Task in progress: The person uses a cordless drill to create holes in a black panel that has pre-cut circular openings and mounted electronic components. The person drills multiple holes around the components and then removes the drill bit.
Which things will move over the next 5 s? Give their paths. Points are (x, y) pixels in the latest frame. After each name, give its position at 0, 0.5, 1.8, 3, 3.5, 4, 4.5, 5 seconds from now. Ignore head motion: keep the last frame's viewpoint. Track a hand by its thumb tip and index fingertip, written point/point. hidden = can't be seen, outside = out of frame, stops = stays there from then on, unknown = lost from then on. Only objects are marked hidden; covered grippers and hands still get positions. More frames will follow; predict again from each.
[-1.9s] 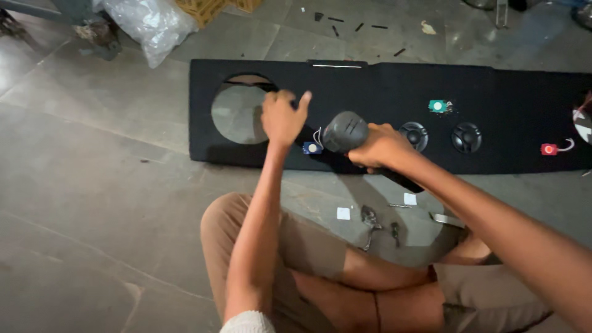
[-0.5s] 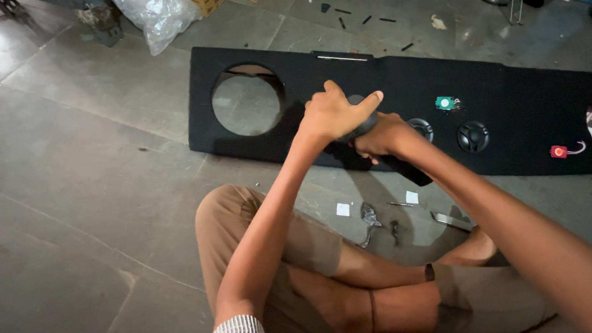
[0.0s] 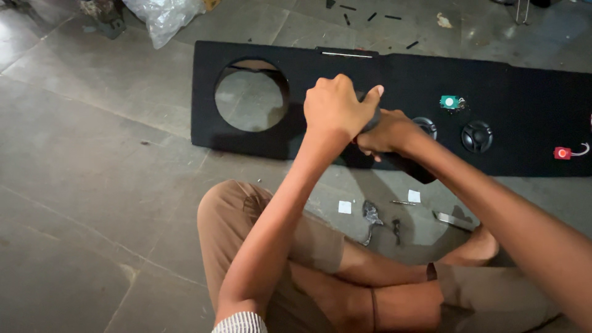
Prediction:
cordless drill: (368, 120) (366, 132) (360, 118) (355, 118) (360, 119) (395, 137) (428, 178) (433, 182)
left hand: (385, 90)/(349, 101) (376, 96)/(347, 103) (368, 94)/(373, 100) (361, 94)/(367, 101) (366, 93)/(370, 98) (312, 79)/(315, 91) (373, 113)/(354, 112) (380, 113)/(385, 117)
right hand: (366, 147)/(372, 150) (358, 148)/(360, 145) (361, 147)/(366, 148) (356, 147)/(361, 147) (353, 152)/(354, 146) (379, 162)/(377, 150) (402, 194)/(398, 182) (401, 196)/(401, 185)

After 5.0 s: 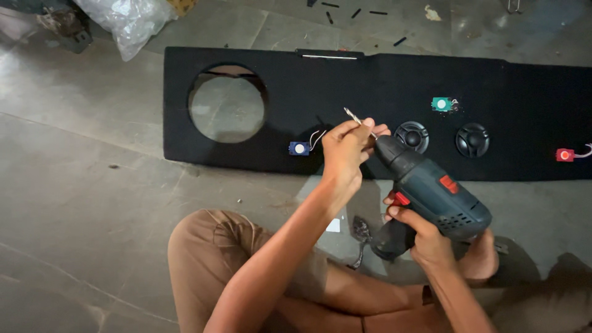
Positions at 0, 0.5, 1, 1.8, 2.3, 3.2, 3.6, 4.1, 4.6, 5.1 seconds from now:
cordless drill: (428, 194) (418, 194) (383, 193) (376, 140) (334, 112) (332, 129) (339, 130) stops
left hand: (369, 121)/(375, 125) (324, 147)/(300, 129) (299, 143)/(289, 140) (294, 143)/(264, 127) (296, 139)/(268, 126) stops
right hand: (395, 210)/(394, 197) (387, 211)/(390, 198) (362, 213)/(362, 199) (366, 170)/(363, 157) (346, 138)/(353, 137) (348, 154)/(361, 154) (354, 156)/(363, 155) (353, 154)/(361, 151) (355, 156)/(362, 153) (356, 160)/(366, 160)

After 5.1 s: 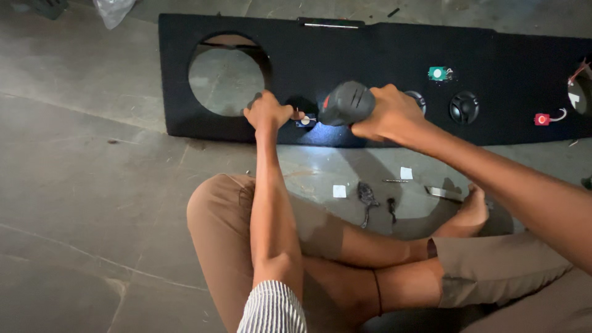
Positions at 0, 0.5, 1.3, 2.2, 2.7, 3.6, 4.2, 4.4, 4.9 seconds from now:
cordless drill: (348, 105) (354, 102) (365, 111) (449, 183) (517, 207) outside outside outside outside
long black speaker panel: (427, 88) (427, 88) (427, 88) (427, 88) (427, 88) (433, 92) (370, 75) (377, 76) (377, 76)
left hand: (297, 115)/(271, 102) (295, 114)/(269, 99) (292, 111)/(272, 102) (295, 118)/(257, 92) (391, 120)/(385, 99) (423, 124)/(432, 100) (398, 100)/(397, 80) (514, 155)/(509, 130) (527, 160)/(523, 153)
right hand: (364, 131)/(373, 130) (360, 126)/(364, 118) (372, 137)/(375, 127) (430, 207)/(424, 196) (489, 219)/(478, 209) outside outside outside outside

